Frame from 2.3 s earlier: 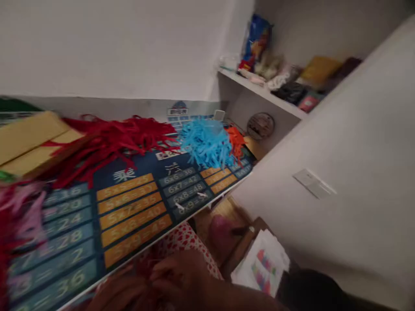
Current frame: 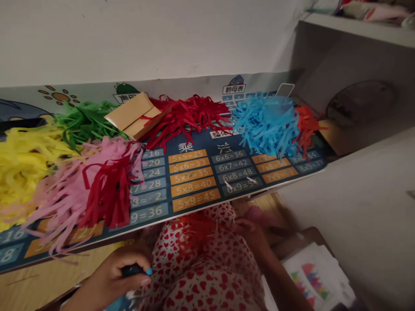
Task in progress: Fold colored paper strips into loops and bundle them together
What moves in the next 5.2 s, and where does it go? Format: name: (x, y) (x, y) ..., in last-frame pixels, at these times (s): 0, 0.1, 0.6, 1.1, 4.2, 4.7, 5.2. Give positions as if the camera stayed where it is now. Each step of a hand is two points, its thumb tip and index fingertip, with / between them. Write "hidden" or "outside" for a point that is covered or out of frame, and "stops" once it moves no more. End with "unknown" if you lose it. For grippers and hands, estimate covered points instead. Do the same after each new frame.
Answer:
blue paper tassel: (126, 292) (139, 287) (169, 277) (181, 269) (150, 255) stops
red paper tassel: (112, 190) (112, 190) (112, 190) (112, 190) (101, 210) (96, 214) (55, 241)
white string: (217, 228) (221, 229) (239, 233) (261, 239) hidden hidden hidden
left hand: (152, 274)/(147, 278) (161, 273)/(157, 275) (199, 260)/(198, 259) (202, 243)/(201, 238) (122, 162)/(114, 165) (101, 169)/(110, 162) (124, 224)/(132, 219)
right hand: (233, 223)/(232, 229) (256, 222)/(252, 229) (326, 243)/(309, 237) (291, 240)/(292, 244) unknown

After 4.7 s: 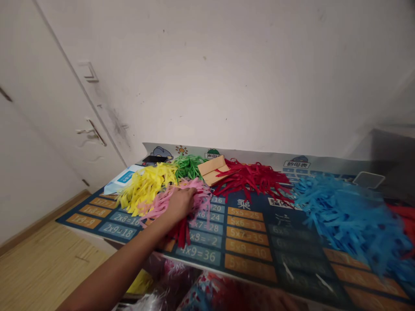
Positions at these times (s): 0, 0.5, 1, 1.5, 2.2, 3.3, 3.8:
red paper tassel: (180, 228) (192, 235) (227, 283) (223, 297) (227, 302) outside outside
white string: hidden hidden hidden (246, 272) (237, 268) hidden (242, 279)
left hand: (193, 197)/(197, 194) (215, 247)/(217, 246) (234, 285)/(234, 282) (232, 270)/(230, 273) (235, 293)/(231, 289) (234, 296)/(235, 295) (237, 283)/(234, 283)

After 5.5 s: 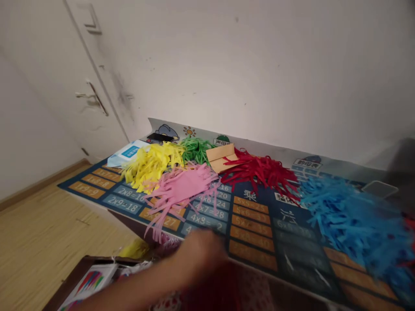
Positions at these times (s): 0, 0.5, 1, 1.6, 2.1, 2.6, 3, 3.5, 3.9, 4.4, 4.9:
pink fringed paper sheet: (187, 185) (190, 183) (236, 193) (251, 218) (243, 221) (248, 225) (242, 222) (241, 222) (240, 223) (246, 218) (242, 216)
pile of pink fringed paper: (183, 190) (187, 188) (202, 193) (204, 203) (188, 189) stops

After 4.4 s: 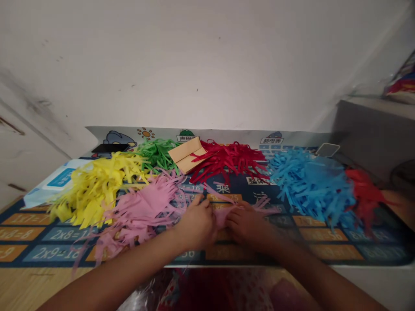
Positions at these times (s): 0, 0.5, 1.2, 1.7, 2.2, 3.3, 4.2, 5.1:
left hand: (219, 228)/(212, 222) (211, 220)/(210, 220) (199, 223)/(207, 222) (198, 226)/(208, 225) (206, 230)/(211, 231) (208, 225)/(213, 222) (207, 222)/(207, 225) (220, 223)/(222, 221)
right hand: (230, 227)/(230, 229) (223, 218)/(223, 221) (239, 216)/(237, 215) (236, 225)/(232, 221) (235, 226)/(233, 228) (232, 217)/(231, 216) (236, 220)/(240, 221) (231, 215)/(233, 217)

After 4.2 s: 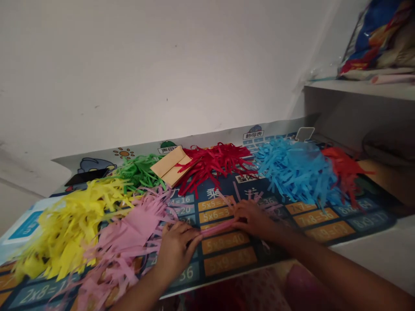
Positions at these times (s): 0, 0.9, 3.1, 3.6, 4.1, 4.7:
pink fringed paper sheet: (216, 228) (219, 226) (232, 295) hidden hidden (227, 293)
left hand: (201, 235)/(202, 238) (215, 232)/(217, 230) unknown
right hand: (232, 224)/(236, 224) (226, 220)/(228, 222) (235, 292)/(233, 284) (241, 163)/(243, 161) (253, 174)/(255, 175) (236, 263)/(236, 260)

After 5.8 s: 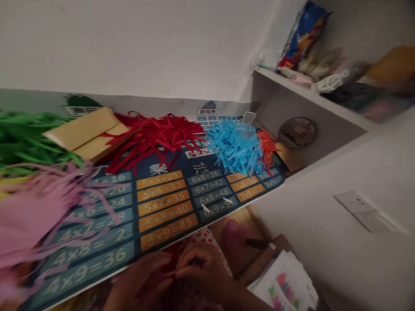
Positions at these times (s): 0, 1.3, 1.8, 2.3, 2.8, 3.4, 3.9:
pink fringed paper sheet: (165, 276) outside outside (114, 301) (118, 291) outside outside
white string: hidden hidden hidden (235, 239) (238, 244) (151, 274) hidden
right hand: (173, 275)/(177, 276) (210, 278)/(210, 288) (207, 284)/(208, 287) (306, 210)/(312, 206) (339, 212)/(338, 214) (157, 276)/(162, 289) (149, 280)/(148, 270)

